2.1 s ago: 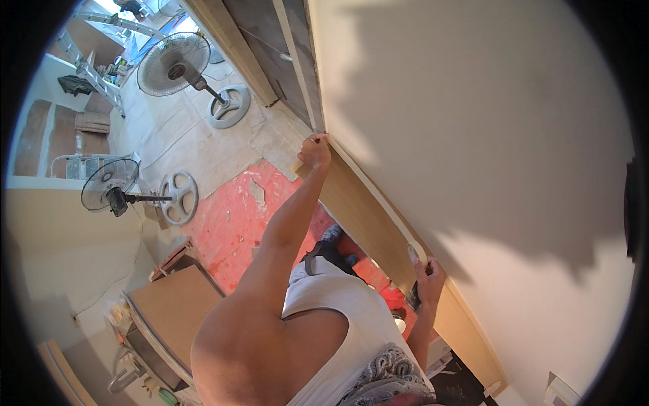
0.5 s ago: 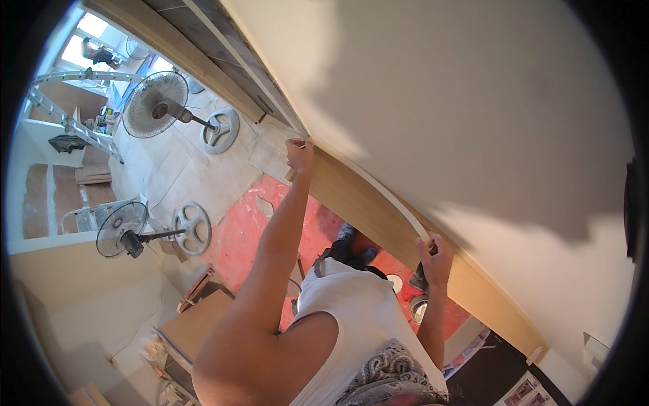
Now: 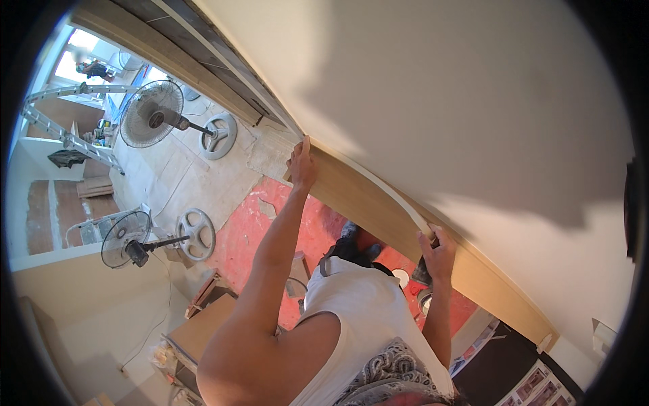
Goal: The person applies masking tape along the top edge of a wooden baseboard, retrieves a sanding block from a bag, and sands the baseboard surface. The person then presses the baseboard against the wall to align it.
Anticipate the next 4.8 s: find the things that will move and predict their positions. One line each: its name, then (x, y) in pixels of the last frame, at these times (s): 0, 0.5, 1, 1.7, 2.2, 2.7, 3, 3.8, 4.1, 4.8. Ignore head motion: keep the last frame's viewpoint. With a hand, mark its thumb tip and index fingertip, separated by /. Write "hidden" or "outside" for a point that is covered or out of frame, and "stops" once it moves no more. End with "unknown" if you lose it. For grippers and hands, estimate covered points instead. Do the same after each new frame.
roll of cream masking tape: (424, 228) (425, 226) (424, 228) (430, 225) (430, 223) (422, 221) (420, 225) (408, 229) (420, 220) (421, 215)
metal putty knife with dark handle: (423, 269) (425, 271) (427, 270) (432, 265) (432, 265) (424, 265) (420, 268) (421, 268) (432, 263) (436, 258)
left hand: (310, 156)/(305, 137) (325, 147)/(305, 138) (326, 151)/(302, 139) (328, 151)/(302, 139) (328, 151)/(302, 140) (321, 146)/(303, 138) (312, 141)/(304, 137) (342, 159)/(316, 142) (345, 158)/(313, 141) (348, 159)/(313, 142)
right hand: (420, 235)/(428, 226) (424, 235)/(431, 225) (423, 237)/(430, 227) (428, 231)/(434, 223) (428, 230)/(436, 221) (421, 230)/(428, 221) (418, 231)/(425, 223) (407, 239)/(411, 225) (418, 234)/(423, 222) (422, 227)/(426, 215)

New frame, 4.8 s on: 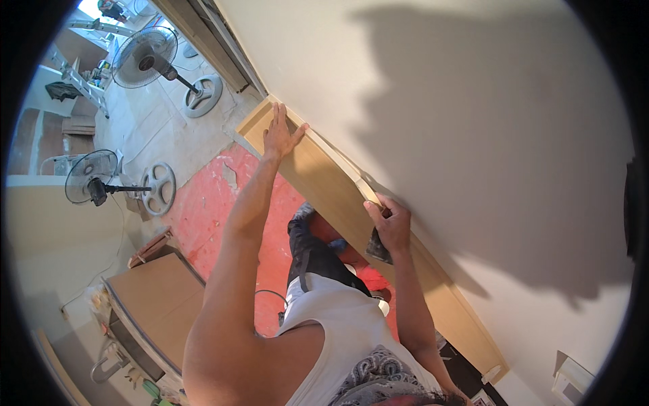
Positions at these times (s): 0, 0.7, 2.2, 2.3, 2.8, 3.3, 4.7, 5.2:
metal putty knife with dark handle: (378, 245) (380, 245) (369, 242) (370, 242) (373, 241) (371, 241) (363, 239) (365, 238)
left hand: (309, 127)/(279, 105) (308, 126)/(279, 105) (325, 142)/(296, 118) (325, 142)/(296, 118) (326, 143)/(296, 119) (326, 144)/(299, 119) (340, 156)/(312, 133) (341, 160)/(312, 133)

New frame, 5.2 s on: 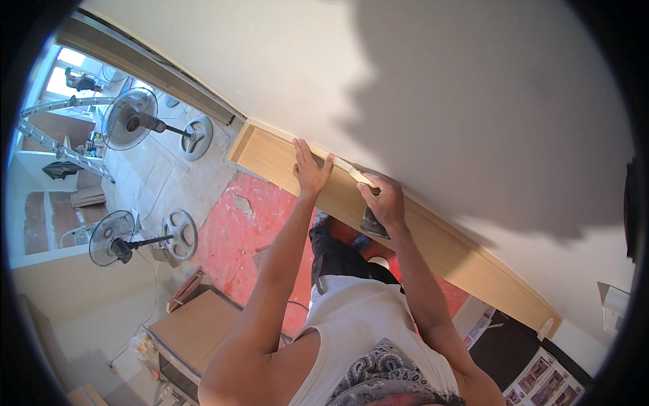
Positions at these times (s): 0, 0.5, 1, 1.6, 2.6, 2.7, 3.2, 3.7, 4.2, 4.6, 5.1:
roll of cream masking tape: (362, 179) (362, 180) (363, 182) (365, 179) (351, 176) (353, 176) (356, 180) (354, 172) (482, 271) stops
metal putty knife with dark handle: (373, 222) (374, 222) (373, 223) (372, 220) (336, 210) (339, 212) (347, 217) (382, 205) (479, 310) (484, 307) (485, 302)
left hand: (332, 157)/(299, 141) (333, 157)/(299, 141) (332, 157)/(302, 142) (321, 174)/(334, 156) (260, 125)/(256, 110) (261, 120)/(256, 110) (317, 167)/(311, 133) (325, 172)/(328, 137) (329, 182)/(330, 148) (371, 214)/(367, 178) (383, 218)/(377, 183)
right hand: (361, 186)/(366, 175) (362, 187)/(366, 177) (361, 188)/(366, 177) (363, 185)/(369, 175) (343, 180)/(356, 171) (345, 181)/(358, 173) (346, 188)/(359, 180) (356, 188)/(358, 182) (479, 279)/(486, 271) (483, 278)/(489, 274) (480, 274)/(487, 266)

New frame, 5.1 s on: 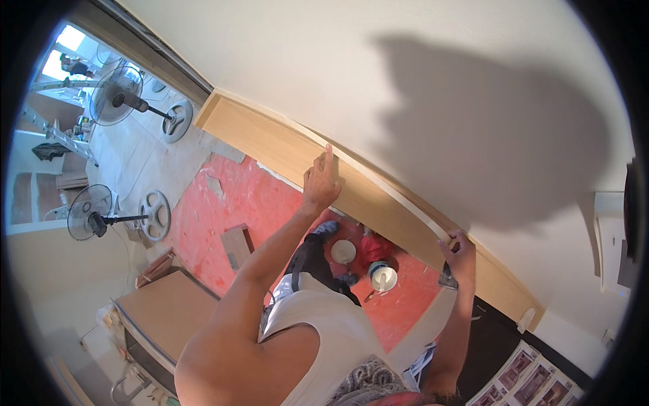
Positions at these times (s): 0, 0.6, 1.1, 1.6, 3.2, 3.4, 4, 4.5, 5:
metal putty knife with dark handle: (448, 275) (451, 275) (450, 271) (451, 269) (441, 270) (438, 268) (437, 270) (436, 266) (438, 264)
left hand: (335, 183)/(327, 146) (341, 183)/(334, 148) (347, 184)/(336, 150) (349, 184)/(337, 149) (262, 139)/(273, 116) (270, 143)/(263, 116) (370, 205)/(369, 167) (372, 212)/(376, 174) (373, 212)/(377, 174)
right hand: (441, 243)/(449, 236) (445, 241)/(452, 235) (445, 236)/(453, 230) (448, 233)/(454, 227) (441, 233)/(447, 229) (440, 233)/(447, 230) (439, 234)/(446, 229) (435, 232)/(443, 227) (438, 228)/(445, 223)

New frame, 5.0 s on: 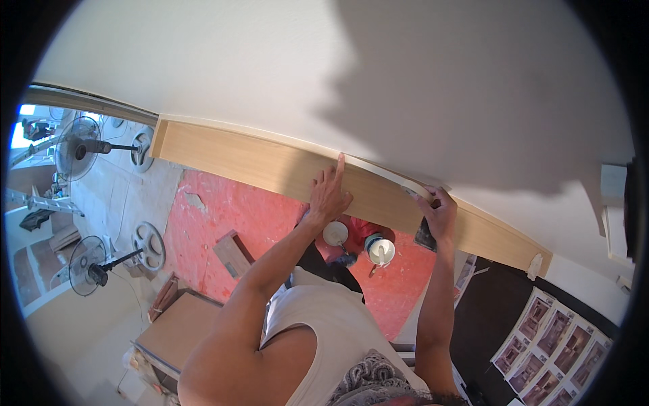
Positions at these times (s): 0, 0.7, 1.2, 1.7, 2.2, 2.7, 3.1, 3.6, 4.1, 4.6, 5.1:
roll of cream masking tape: (419, 191) (417, 193) (418, 194) (417, 194) (417, 191) (416, 190) (417, 190) (414, 190) (411, 190) (399, 188) (418, 207)
metal putty knife with dark handle: (425, 234) (422, 235) (420, 236) (418, 233) (417, 229) (417, 227) (416, 226) (411, 226) (408, 227) (397, 226) (445, 243)
left hand: (346, 194)/(340, 154) (273, 165)/(275, 133) (353, 198)/(347, 158) (364, 201)/(359, 162) (367, 202)/(371, 163) (368, 205)/(374, 165) (367, 203)/(374, 164) (361, 201)/(375, 165) (299, 174)/(307, 142) (361, 191)/(364, 158) (355, 187)/(362, 152)
right hand: (417, 197)/(424, 189) (415, 198)/(422, 191) (414, 200)/(421, 193) (413, 198)/(422, 190) (411, 194)/(419, 185) (410, 193)/(418, 185) (410, 193)/(418, 185) (408, 192)/(416, 185) (405, 192)/(414, 185) (398, 194)/(407, 186) (423, 215)/(425, 207)

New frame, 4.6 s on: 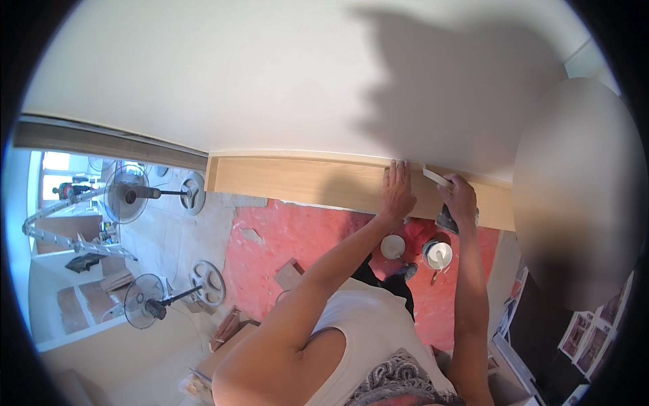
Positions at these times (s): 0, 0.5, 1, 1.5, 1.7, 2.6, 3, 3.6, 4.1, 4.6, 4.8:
roll of cream masking tape: (441, 181) (462, 194) (532, 286) (536, 286) (549, 264) (557, 207) (552, 203) (549, 198) stops
metal putty knife with dark handle: (447, 217) (494, 224) (529, 328) (529, 327) (546, 301) (567, 234) (567, 225) stops
left hand: (408, 193)/(403, 161) (402, 191)/(401, 156) (389, 178)/(386, 143) (391, 171)/(385, 144) (389, 173)/(383, 146) (454, 203)/(429, 199) (428, 177)/(429, 183) (429, 168)/(430, 178) (433, 170)/(434, 176) stops
right hand: (441, 187)/(447, 178) (468, 201)/(468, 192) (535, 297)/(539, 289) (536, 298)/(541, 289) (550, 274)/(554, 265) (559, 214)/(558, 202) (555, 210)/(553, 198) stops

